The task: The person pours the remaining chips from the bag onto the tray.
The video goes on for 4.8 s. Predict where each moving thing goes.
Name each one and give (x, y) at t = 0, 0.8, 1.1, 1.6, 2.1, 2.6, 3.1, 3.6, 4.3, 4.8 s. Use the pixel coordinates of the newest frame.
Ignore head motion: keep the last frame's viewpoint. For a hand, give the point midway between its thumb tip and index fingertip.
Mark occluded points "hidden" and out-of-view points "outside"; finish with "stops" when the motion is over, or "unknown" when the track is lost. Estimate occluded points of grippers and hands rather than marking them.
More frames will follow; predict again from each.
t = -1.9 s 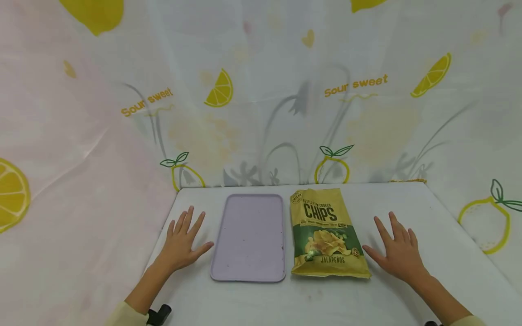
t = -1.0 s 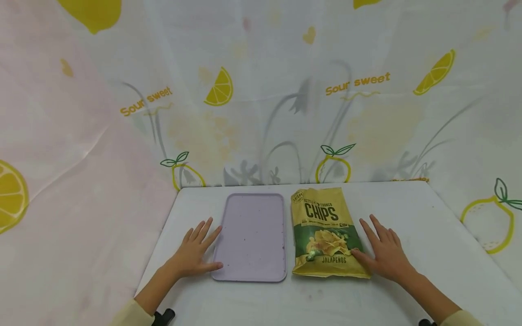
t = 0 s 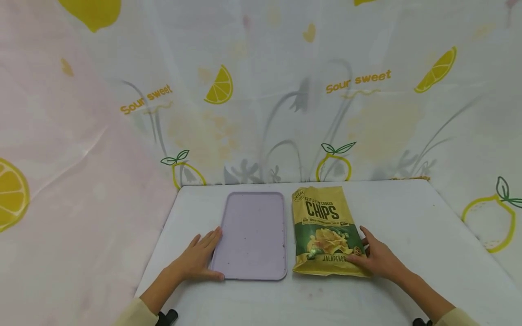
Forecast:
yellow and green chips bag: (327, 230) (324, 230) (324, 230) (321, 227) (316, 219) (312, 214) (306, 209) (300, 208) (299, 211) (301, 205)
right hand: (350, 243) (348, 242) (349, 244) (348, 239) (351, 239) (349, 233) (344, 222) (334, 205) (330, 204) (332, 198)

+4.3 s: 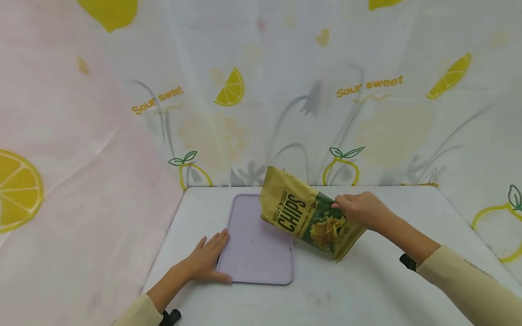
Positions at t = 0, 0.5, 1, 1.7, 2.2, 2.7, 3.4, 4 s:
yellow and green chips bag: (308, 215) (311, 208) (310, 209) (309, 215) (308, 210) (310, 210) (310, 216) (314, 202)
right hand: (340, 208) (342, 202) (340, 204) (338, 208) (337, 201) (340, 203) (338, 210) (351, 203)

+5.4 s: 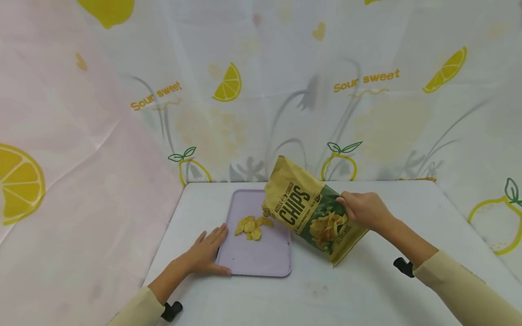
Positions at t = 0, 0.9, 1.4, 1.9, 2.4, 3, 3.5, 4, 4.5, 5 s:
yellow and green chips bag: (311, 210) (313, 204) (313, 210) (312, 208) (315, 209) (314, 212) (314, 207) (315, 204) (313, 197) (315, 209)

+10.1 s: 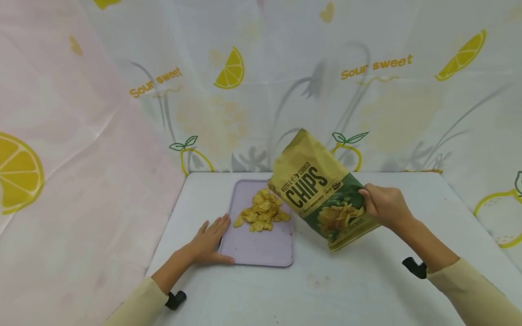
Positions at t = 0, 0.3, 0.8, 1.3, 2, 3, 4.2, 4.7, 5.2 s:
yellow and green chips bag: (321, 191) (321, 202) (320, 193) (320, 202) (322, 202) (322, 204) (321, 198) (321, 203) (321, 204)

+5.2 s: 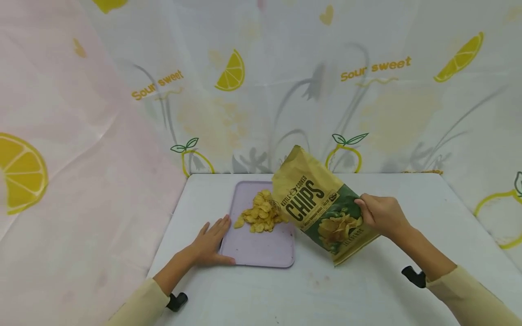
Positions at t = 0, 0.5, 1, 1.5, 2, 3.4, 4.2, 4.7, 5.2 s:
yellow and green chips bag: (321, 205) (322, 196) (322, 205) (321, 207) (325, 193) (323, 206) (324, 199) (322, 206) (321, 206)

